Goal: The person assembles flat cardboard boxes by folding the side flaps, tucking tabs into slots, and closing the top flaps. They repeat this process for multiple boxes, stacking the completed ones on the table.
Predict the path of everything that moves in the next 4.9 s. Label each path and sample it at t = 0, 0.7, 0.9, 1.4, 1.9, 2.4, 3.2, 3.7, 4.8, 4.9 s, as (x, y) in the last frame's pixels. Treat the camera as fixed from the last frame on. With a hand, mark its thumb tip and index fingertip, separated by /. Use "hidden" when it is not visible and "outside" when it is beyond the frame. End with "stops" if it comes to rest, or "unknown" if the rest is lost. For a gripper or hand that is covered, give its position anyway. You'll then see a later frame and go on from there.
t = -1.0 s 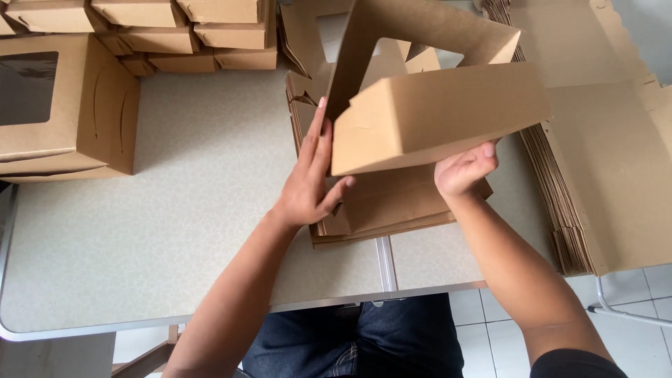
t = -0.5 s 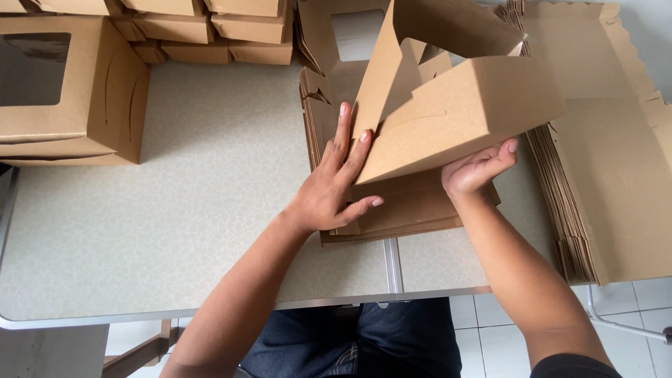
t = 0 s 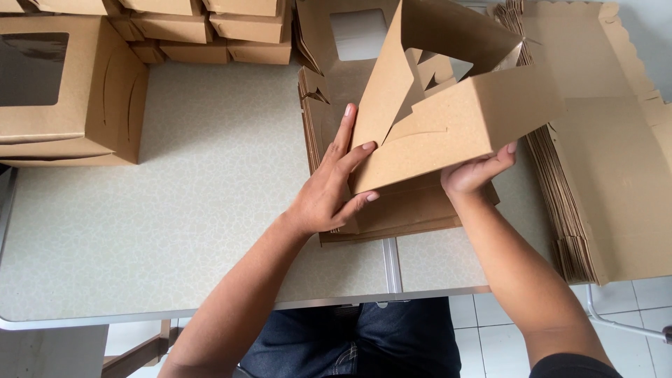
brown cardboard box with window lid: (452, 100) (451, 113) (444, 115) (426, 165) (419, 180) (418, 183) (416, 191) (414, 185) (399, 168) (398, 157)
left hand: (377, 192)/(376, 143) (376, 191)/(366, 141) (367, 183)/(351, 125) (362, 227)/(317, 147) (357, 231)/(317, 167) (352, 230)/(321, 168) (363, 252)/(327, 213) (360, 250)/(345, 173) (343, 231)/(339, 209) (339, 209)/(317, 166)
right hand: (518, 144)/(511, 102) (517, 136)/(509, 101) (505, 147)/(512, 113) (494, 206)/(534, 144) (486, 232)/(530, 151) (479, 224)/(519, 158) (472, 229)/(520, 177) (463, 230)/(515, 174) (463, 232)/(487, 186) (455, 224)/(479, 189)

